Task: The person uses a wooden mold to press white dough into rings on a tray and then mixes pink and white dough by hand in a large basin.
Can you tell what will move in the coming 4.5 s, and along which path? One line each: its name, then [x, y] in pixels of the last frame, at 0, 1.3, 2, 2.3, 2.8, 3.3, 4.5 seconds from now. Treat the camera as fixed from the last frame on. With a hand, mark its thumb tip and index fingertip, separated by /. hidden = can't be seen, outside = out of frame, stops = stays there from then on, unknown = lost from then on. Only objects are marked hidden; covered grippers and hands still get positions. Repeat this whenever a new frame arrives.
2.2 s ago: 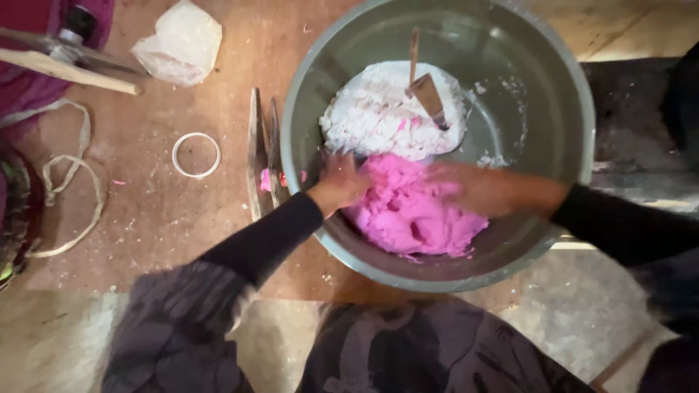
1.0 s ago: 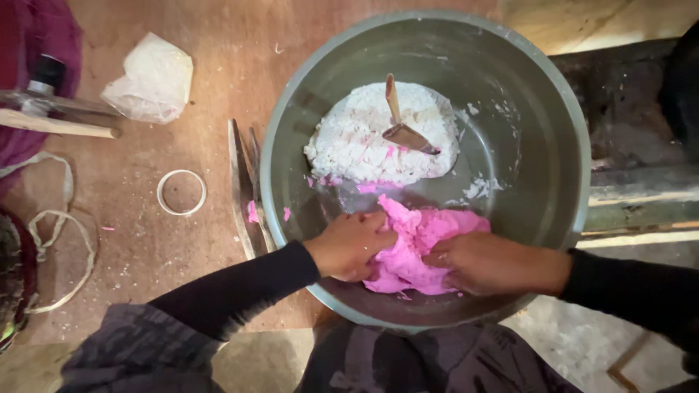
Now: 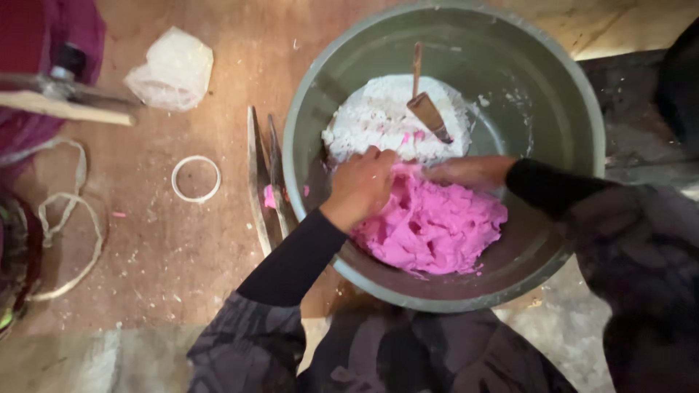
pink dough lump: [428, 223] [438, 223] [437, 227] [431, 236] [430, 232] [435, 230] [419, 236]
left hand: [389, 175]/[390, 161] [429, 271]/[415, 244] [417, 187]/[419, 197] [423, 177]/[432, 187] [430, 197]/[429, 207] [417, 214]/[425, 207] [398, 248]/[404, 223]
right hand: [425, 178]/[418, 185] [424, 214]/[421, 213] [474, 199]/[451, 181] [455, 234]/[448, 210] [411, 250]/[411, 244] [470, 204]/[452, 175] [462, 264]/[447, 253]

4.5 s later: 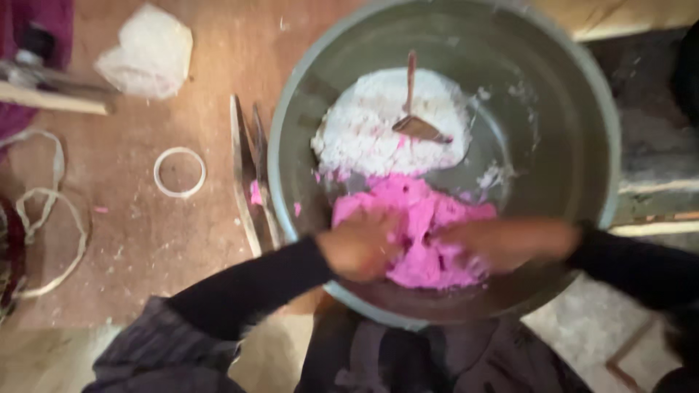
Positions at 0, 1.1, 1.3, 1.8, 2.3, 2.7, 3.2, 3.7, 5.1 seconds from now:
pink dough lump: [415, 231] [421, 247] [439, 254] [427, 231] [438, 223] [433, 235] [434, 247] [423, 233] [414, 231]
left hand: [394, 247]/[399, 220] [401, 224]/[392, 206] [394, 281]/[398, 239] [414, 238]/[410, 236] [413, 188]/[408, 196] [423, 197]/[428, 199] [408, 280]/[423, 267] [403, 245]/[405, 241] [424, 194]/[422, 184]
right hand: [460, 258]/[444, 247] [444, 284]/[431, 266] [477, 288]/[458, 268] [436, 231]/[437, 228] [470, 164]/[476, 178] [426, 181]/[410, 182] [470, 287]/[456, 274] [438, 227]/[444, 229] [415, 244]/[414, 237]

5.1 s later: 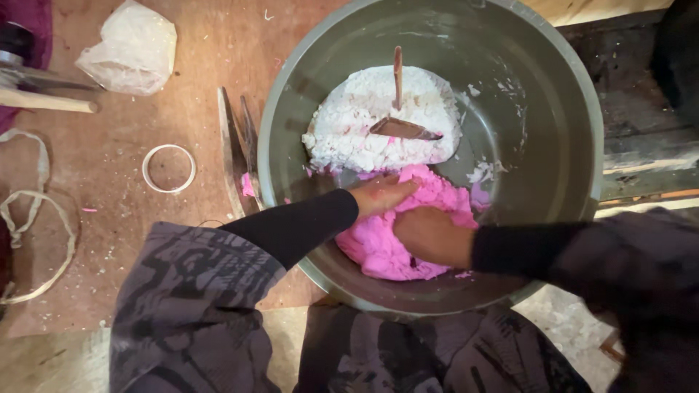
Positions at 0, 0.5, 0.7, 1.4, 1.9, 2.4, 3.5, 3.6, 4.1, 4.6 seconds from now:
pink dough lump: [406, 224] [412, 228] [418, 227] [407, 232] [417, 230] [411, 238] [415, 242] [410, 239] [411, 224] [414, 240]
left hand: [415, 187]/[413, 177] [411, 207]/[417, 197] [425, 219]/[411, 199] [391, 246]/[388, 242] [369, 219]/[341, 174] [359, 182]/[328, 183] [393, 281]/[386, 244] [387, 277]/[384, 242] [384, 248]/[378, 196] [413, 223]/[403, 196]
right hand: [408, 237]/[406, 230] [461, 170]/[451, 172] [444, 176]/[426, 179] [426, 260]/[428, 256] [445, 187]/[429, 174] [373, 194]/[362, 189] [450, 276]/[435, 258] [440, 265]/[433, 256] [457, 232]/[433, 214] [395, 190]/[388, 196]

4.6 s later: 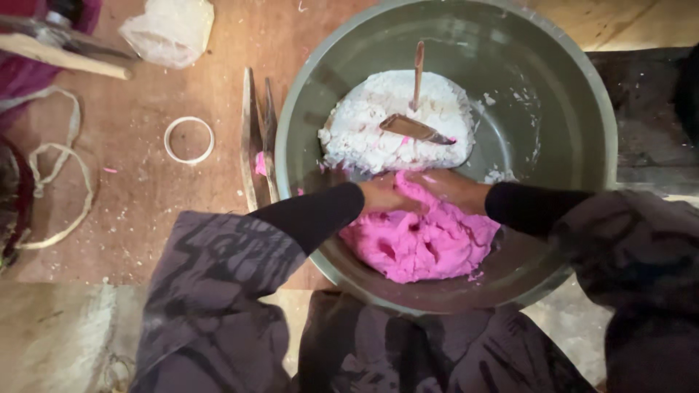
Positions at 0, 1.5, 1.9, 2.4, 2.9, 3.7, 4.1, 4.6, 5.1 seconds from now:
pink dough lump: [422, 229] [415, 235] [406, 240] [444, 236] [434, 222] [419, 238] [413, 253] [428, 233] [433, 214]
left hand: [423, 212]/[414, 185] [373, 136]/[359, 106] [360, 123]/[345, 101] [400, 272]/[409, 221] [409, 223]/[400, 222] [361, 140]/[356, 124] [353, 129]/[344, 116] [374, 171]/[362, 156] [382, 233]/[363, 179]
right hand: [408, 177]/[399, 183] [393, 193]/[371, 186] [350, 221]/[328, 217] [470, 277]/[453, 241] [428, 221]/[425, 217] [392, 192]/[372, 189] [345, 241]/[332, 231] [434, 256]/[422, 237] [490, 167]/[487, 166]

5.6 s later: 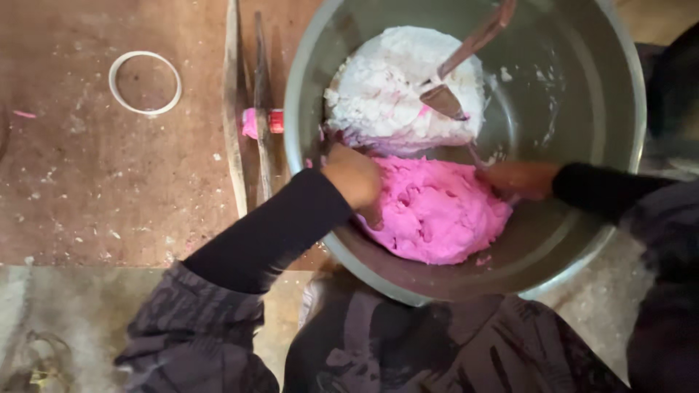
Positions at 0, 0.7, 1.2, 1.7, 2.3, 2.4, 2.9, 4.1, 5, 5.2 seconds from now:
pink dough lump: [435, 209] [409, 215] [409, 217] [409, 224] [394, 236] [396, 231] [405, 230] [428, 256] [403, 234] [420, 254]
left hand: [370, 234]/[363, 194] [350, 208]/[353, 194] [356, 199]/[356, 195] [369, 192]/[366, 188] [379, 272]/[413, 236] [374, 269]/[396, 246] [388, 252]/[409, 220] [398, 243]/[393, 189] [370, 237]/[369, 197] [382, 236]/[371, 190]
right hand: [484, 182]/[483, 193] [429, 268]/[434, 227] [422, 253]/[405, 221] [436, 191]/[422, 166] [445, 295]/[422, 258] [446, 292]/[429, 260] [442, 251]/[420, 215] [478, 296]/[449, 262] [375, 212]/[360, 201] [379, 236]/[362, 228]

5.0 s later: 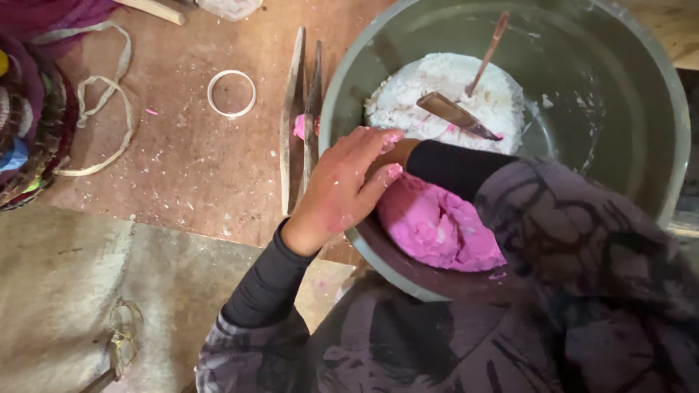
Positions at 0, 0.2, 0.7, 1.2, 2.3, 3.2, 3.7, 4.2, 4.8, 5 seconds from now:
pink dough lump: [441, 225] [454, 241] [459, 215] [465, 217] [464, 219] [464, 222] [442, 222] [447, 217] [458, 212] [468, 226]
left hand: [396, 170]/[399, 136] [410, 185]/[406, 149] [433, 251]/[432, 241] [423, 198]/[423, 188] [445, 231]/[443, 226] [465, 166]/[433, 186] [451, 172]/[453, 198] [455, 172]/[443, 189] [462, 194]/[444, 190] [434, 240]/[434, 222]
right hand: [415, 199]/[403, 189] [415, 218]/[401, 209] [487, 256]/[481, 234] [514, 217]/[496, 190] [476, 238]/[479, 237] [506, 191]/[487, 201] [464, 276]/[461, 238] [482, 239]/[461, 219] [484, 168]/[460, 174] [507, 255]/[497, 239]

